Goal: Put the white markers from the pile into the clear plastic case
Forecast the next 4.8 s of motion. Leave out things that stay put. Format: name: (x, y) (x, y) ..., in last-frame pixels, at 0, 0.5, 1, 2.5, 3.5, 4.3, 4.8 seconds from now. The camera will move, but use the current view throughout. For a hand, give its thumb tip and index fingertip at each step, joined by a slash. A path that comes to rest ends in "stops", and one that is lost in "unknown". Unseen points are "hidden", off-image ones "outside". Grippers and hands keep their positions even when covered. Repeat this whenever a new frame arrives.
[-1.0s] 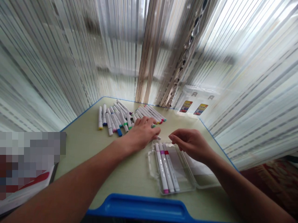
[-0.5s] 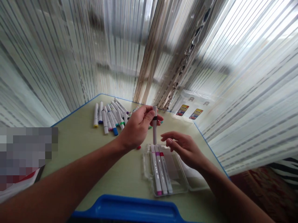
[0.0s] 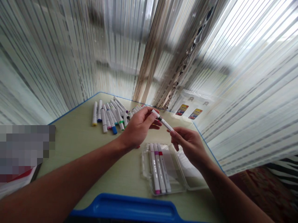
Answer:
white marker with black band: (164, 122) (168, 125) (180, 128) (176, 129) (169, 132) (167, 127) (174, 124)
left hand: (158, 114)/(160, 115) (162, 123)/(164, 123) (170, 133)/(178, 127) (167, 131)/(166, 131) (162, 125)/(163, 128) (153, 117)/(156, 119) (163, 120)/(170, 121)
right hand: (171, 132)/(169, 136) (180, 127)/(177, 125) (185, 124)/(185, 125) (184, 126)/(184, 127) (171, 135)/(169, 133) (183, 135)/(174, 126) (183, 125)/(180, 124)

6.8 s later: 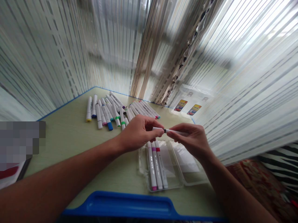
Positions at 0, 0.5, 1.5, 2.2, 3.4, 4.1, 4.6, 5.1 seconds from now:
white marker with black band: (171, 132) (168, 127) (166, 122) (176, 122) (172, 123) (170, 125) (171, 133) (166, 124)
left hand: (165, 134)/(165, 132) (160, 123)/(162, 123) (155, 117)/(159, 117) (169, 130)/(175, 120) (162, 122)/(166, 123) (163, 126)/(163, 127) (166, 133)/(166, 134) (157, 117)/(158, 120)
right hand: (167, 136)/(169, 133) (172, 131)/(169, 127) (179, 126)/(174, 122) (184, 119)/(182, 121) (185, 120)/(182, 121) (178, 126)/(177, 125) (167, 135)/(169, 136) (178, 128)/(171, 124)

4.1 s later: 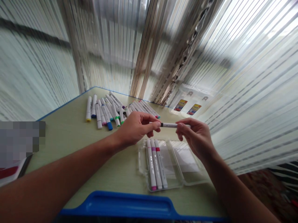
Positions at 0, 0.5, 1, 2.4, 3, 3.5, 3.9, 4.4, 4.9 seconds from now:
white marker with black band: (169, 125) (170, 133) (165, 124) (172, 118) (169, 121) (170, 132) (170, 131) (169, 122) (170, 121)
left hand: (162, 126)/(163, 126) (165, 133)/(165, 134) (156, 117)/(158, 120) (158, 115)/(162, 115) (162, 122)/(160, 119) (166, 136)/(164, 135) (166, 133)/(164, 134) (156, 117)/(161, 119) (154, 117)/(162, 117)
right hand: (177, 126)/(176, 125) (167, 135)/(169, 136) (178, 128)/(171, 124) (185, 119)/(180, 118) (181, 123)/(177, 121) (167, 138)/(170, 133) (168, 135)/(171, 132) (184, 122)/(176, 120) (184, 122)/(178, 120)

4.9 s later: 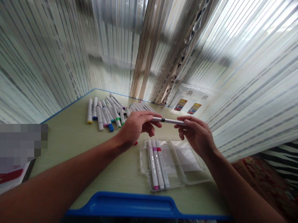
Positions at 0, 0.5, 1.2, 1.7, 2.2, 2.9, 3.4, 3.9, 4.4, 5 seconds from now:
white marker with black band: (170, 121) (170, 122) (170, 122) (169, 123) (169, 130) (167, 125) (167, 120) (168, 119) (171, 119) (175, 121)
left hand: (155, 118)/(163, 117) (157, 119)/(163, 118) (159, 120)/(162, 119) (161, 122)/(161, 121) (166, 132)/(163, 131) (161, 125)/(160, 122) (153, 115)/(158, 115) (153, 114)/(159, 115) (159, 118)/(164, 117) (165, 122)/(169, 119)
right hand: (184, 121)/(179, 120) (184, 121)/(179, 120) (184, 122)/(179, 121) (183, 122)/(178, 121) (170, 132)/(171, 131) (174, 128)/(171, 125) (183, 122)/(174, 118) (186, 119)/(177, 118) (187, 117)/(180, 117) (188, 117)/(182, 117)

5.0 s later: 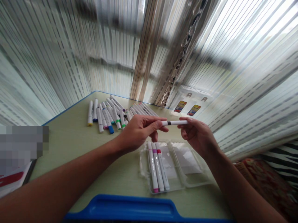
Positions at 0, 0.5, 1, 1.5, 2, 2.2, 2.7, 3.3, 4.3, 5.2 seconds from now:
white marker with black band: (174, 123) (176, 126) (173, 124) (170, 126) (170, 136) (170, 136) (167, 129) (166, 125) (171, 127) (170, 132)
left hand: (165, 124)/(168, 121) (169, 134)/(173, 125) (163, 123)/(165, 124) (162, 127)/(161, 125) (167, 139)/(164, 138) (167, 139)/(166, 139) (162, 125)/(162, 127) (160, 122)/(161, 123) (161, 124)/(162, 124) (161, 128)/(164, 130)
right hand: (187, 119)/(181, 119) (187, 119)/(181, 120) (187, 120)/(180, 121) (181, 123)/(178, 124) (166, 140)/(170, 138) (166, 140)/(170, 138) (171, 135)/(170, 131) (179, 127)/(174, 126) (180, 125)/(174, 125) (172, 131)/(170, 133)

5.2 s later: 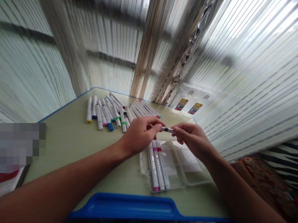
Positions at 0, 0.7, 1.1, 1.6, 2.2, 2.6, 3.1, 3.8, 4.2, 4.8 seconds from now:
white marker with black band: (171, 131) (168, 119) (171, 120) (168, 128) (168, 135) (168, 123) (172, 121) (174, 121) (171, 122) (170, 125)
left hand: (163, 126)/(165, 129) (154, 112)/(158, 115) (158, 116)/(163, 116) (162, 129)/(160, 130) (167, 137)/(167, 136) (158, 122)/(161, 121) (160, 118)/(165, 116) (163, 122)/(167, 119) (160, 120)/(161, 121) (163, 127)/(159, 126)
right hand: (173, 130)/(171, 131) (185, 120)/(179, 119) (186, 119)/(180, 118) (176, 126)/(175, 127) (166, 139)/(168, 135) (181, 122)/(175, 122) (186, 119)/(181, 119) (187, 119)/(182, 119) (185, 119)/(180, 120) (182, 121)/(179, 123)

